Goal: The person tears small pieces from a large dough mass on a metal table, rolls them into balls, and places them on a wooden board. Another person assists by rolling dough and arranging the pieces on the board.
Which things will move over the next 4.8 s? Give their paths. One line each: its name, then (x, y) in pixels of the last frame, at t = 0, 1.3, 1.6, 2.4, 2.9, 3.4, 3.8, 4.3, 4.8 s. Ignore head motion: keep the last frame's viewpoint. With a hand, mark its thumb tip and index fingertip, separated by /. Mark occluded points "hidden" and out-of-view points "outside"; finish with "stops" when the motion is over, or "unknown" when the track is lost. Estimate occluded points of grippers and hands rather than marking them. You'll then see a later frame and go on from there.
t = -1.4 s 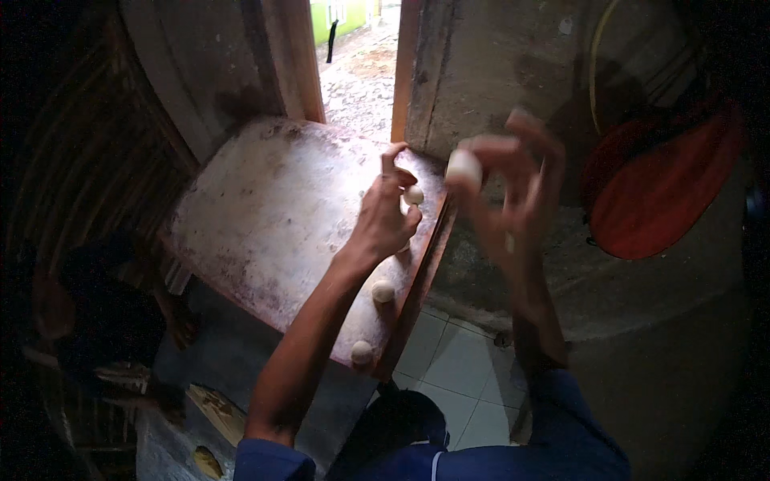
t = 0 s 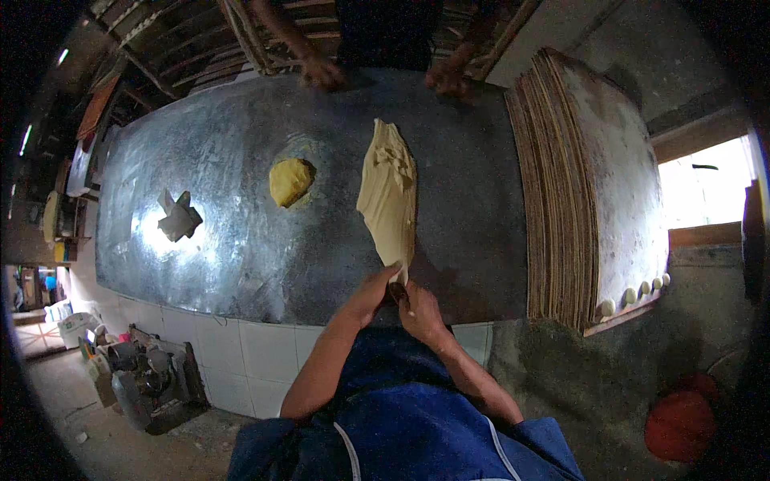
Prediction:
small dough ball: hidden (340, 280) (341, 276) (315, 283) (319, 280) (369, 314) (314, 250) (346, 280) (296, 257)
small dough ball: hidden (436, 295) (423, 278) (461, 291) (471, 277) (396, 331) (462, 258) (437, 285) (480, 264)
left hand: (391, 260)/(401, 273) (347, 274)/(338, 263) (348, 260)/(339, 250) (326, 275)/(318, 266) (328, 284)/(320, 268) (376, 307)/(375, 302) (329, 251)/(317, 243) (344, 267)/(342, 262) (308, 258)/(303, 253)
right hand: (394, 289)/(397, 288) (423, 292)/(434, 290) (415, 268)/(423, 268) (449, 287)/(455, 274) (468, 278)/(473, 270) (395, 341)/(391, 330) (447, 256)/(453, 251) (432, 279)/(438, 271) (465, 267)/(472, 262)

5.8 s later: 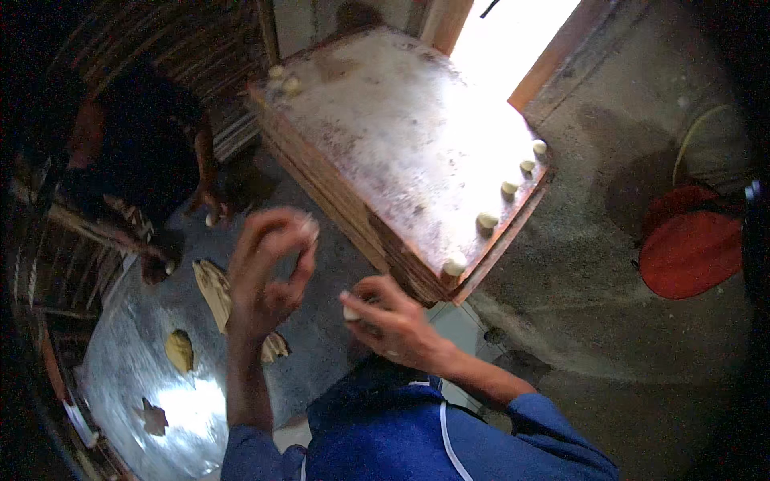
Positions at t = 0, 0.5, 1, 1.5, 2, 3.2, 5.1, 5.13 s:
large pale dough mass: (220, 301) (220, 301) (220, 301) (220, 301) (231, 316) (231, 305) stops
small dough ball: (307, 228) (392, 174) stops
small dough ball: (353, 313) (429, 213) stops
small dough ball: hidden hidden hidden hidden hidden (266, 409) (261, 401) (253, 398)
left hand: (305, 250)/(310, 228) (356, 292)/(312, 230) (175, 338)/(154, 335) (236, 358)/(220, 340) (279, 385)/(277, 375) (261, 403)/(251, 397) (260, 392)/(249, 391) (253, 384)/(243, 385)
right hand: (353, 326)/(350, 301) (421, 288)/(440, 201) (301, 347)/(280, 350) (276, 382)/(257, 382) (266, 347)/(268, 358) (351, 335)/(335, 315) (347, 361)/(345, 348) (341, 351)/(342, 340)

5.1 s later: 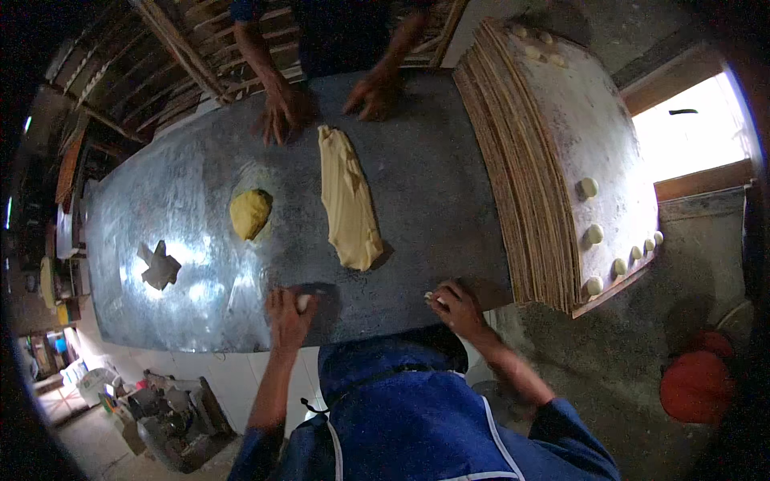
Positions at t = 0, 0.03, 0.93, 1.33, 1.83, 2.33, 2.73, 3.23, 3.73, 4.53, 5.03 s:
small dough ball: (302, 303) (295, 296) (319, 303) (287, 302) (365, 270) (604, 186) stops
small dough ball: (433, 297) (436, 296) (430, 291) (458, 275) (444, 282) (530, 254) (610, 222) stops
small dough ball: hidden hidden hidden hidden hidden hidden hidden hidden hidden (311, 325) (289, 274)
small dough ball: hidden hidden hidden hidden hidden hidden hidden hidden (384, 284) (420, 302) (429, 269)
left hand: (311, 294)/(300, 288) (308, 283)/(297, 279) (314, 284)/(305, 280) (301, 293)/(291, 286) (376, 296)/(388, 286) (597, 191)/(632, 164) (337, 260)/(332, 236) (352, 256)/(374, 256) (364, 242)/(374, 251) (316, 312)/(312, 302) (303, 270)/(293, 263)
right hand: (427, 308)/(431, 296) (424, 296)/(430, 286) (419, 287)/(429, 278) (432, 275)/(443, 273) (442, 285)/(443, 277) (617, 232)/(667, 213) (413, 274)/(410, 249) (379, 276)/(385, 260) (380, 303)/(385, 304) (400, 303)/(409, 287) (405, 276)/(415, 266)

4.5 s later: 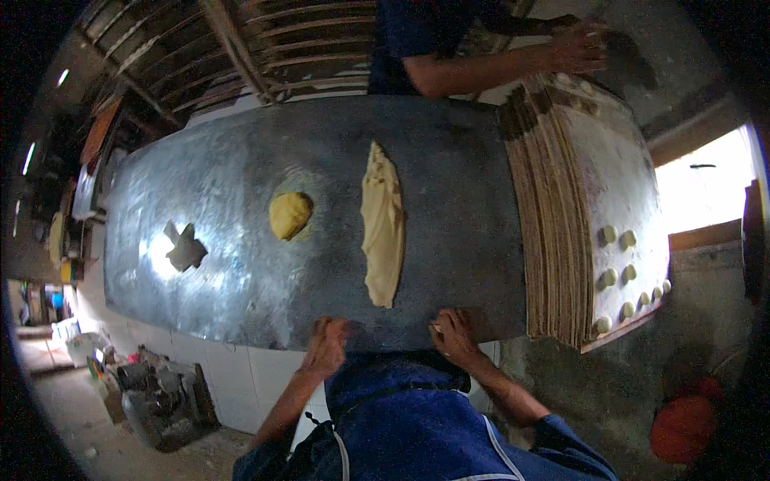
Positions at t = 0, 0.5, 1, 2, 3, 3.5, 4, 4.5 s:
small dough ball: (333, 333) (317, 280) (350, 302) (317, 306) (643, 242) stops
small dough ball: (439, 327) (452, 297) (422, 302) (445, 302) (646, 268) stops
left hand: (341, 322)/(339, 311) (332, 278)/(324, 271) (349, 288)/(343, 283) (325, 299)/(320, 291) (633, 239)/(671, 213) (371, 286)/(364, 266) (385, 275)/(396, 281) (390, 296)/(389, 291)
right hand: (422, 325)/(433, 312) (430, 300)/(441, 292) (423, 296)/(432, 290) (447, 292)/(457, 287) (663, 281)/(698, 286) (447, 322)/(443, 313) (398, 291)/(404, 296) (356, 278)/(349, 274)

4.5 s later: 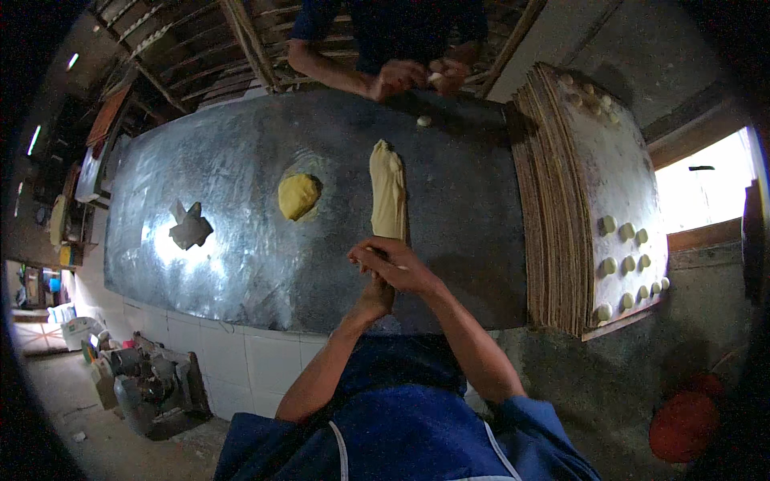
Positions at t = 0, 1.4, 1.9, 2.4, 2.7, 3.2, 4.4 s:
small dough ball: hidden (314, 258) (331, 290) (308, 260) (298, 286) (322, 298) (652, 234)
small dough ball: (367, 253) (455, 258) (446, 299) (471, 268) (479, 278) (466, 305) (654, 262)
left hand: (392, 282)/(391, 278) (332, 265)/(324, 260) (331, 272)/(328, 268) (318, 263)/(312, 253) (303, 287)/(298, 275) (325, 305)/(339, 295) (359, 270)/(339, 242)
right hand: (361, 259)/(355, 255) (442, 270)/(451, 269) (435, 287)/(445, 280) (459, 272)/(467, 269) (462, 282)/(468, 278) (459, 302)/(464, 290) (446, 313)/(445, 290)

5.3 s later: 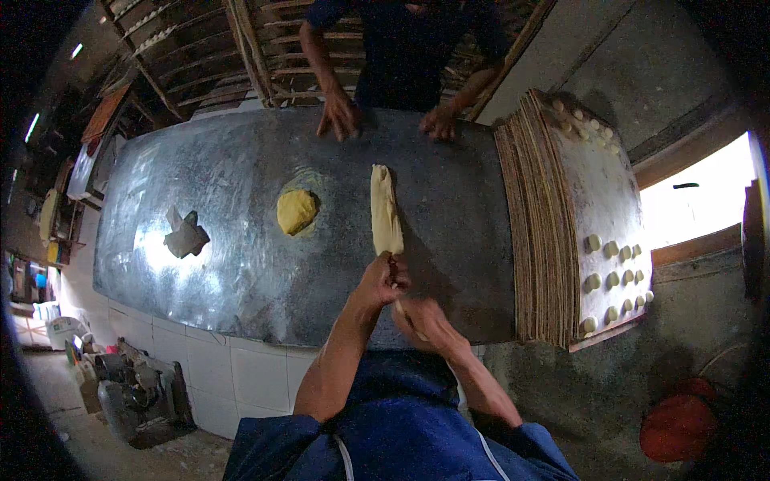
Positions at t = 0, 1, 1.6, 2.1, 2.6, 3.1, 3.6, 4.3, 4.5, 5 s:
small dough ball: hidden (330, 271) (308, 299) (312, 280) (307, 301) (362, 324) (319, 309) (316, 276) (341, 308) (300, 298)
small dough ball: (401, 308) (423, 283) (447, 306) (428, 277) (445, 315) (459, 296) (459, 296) (457, 282) (432, 308) (469, 289)
left hand: (385, 252)/(399, 257) (343, 273)/(331, 265) (322, 288)/(318, 282) (316, 278)/(310, 269) (309, 307)/(303, 290) (363, 323)/(360, 319) (335, 317)/(334, 312) (329, 276)/(323, 271) (339, 294)/(335, 289) (310, 297)/(307, 292)
right hand: (394, 321)/(398, 308) (410, 285)/(423, 273) (427, 299)/(438, 289) (425, 283)/(432, 277) (431, 311)/(439, 305) (370, 333)/(368, 309) (365, 307)/(363, 292) (433, 290)/(441, 285) (427, 302)/(436, 299) (447, 292)/(454, 287)

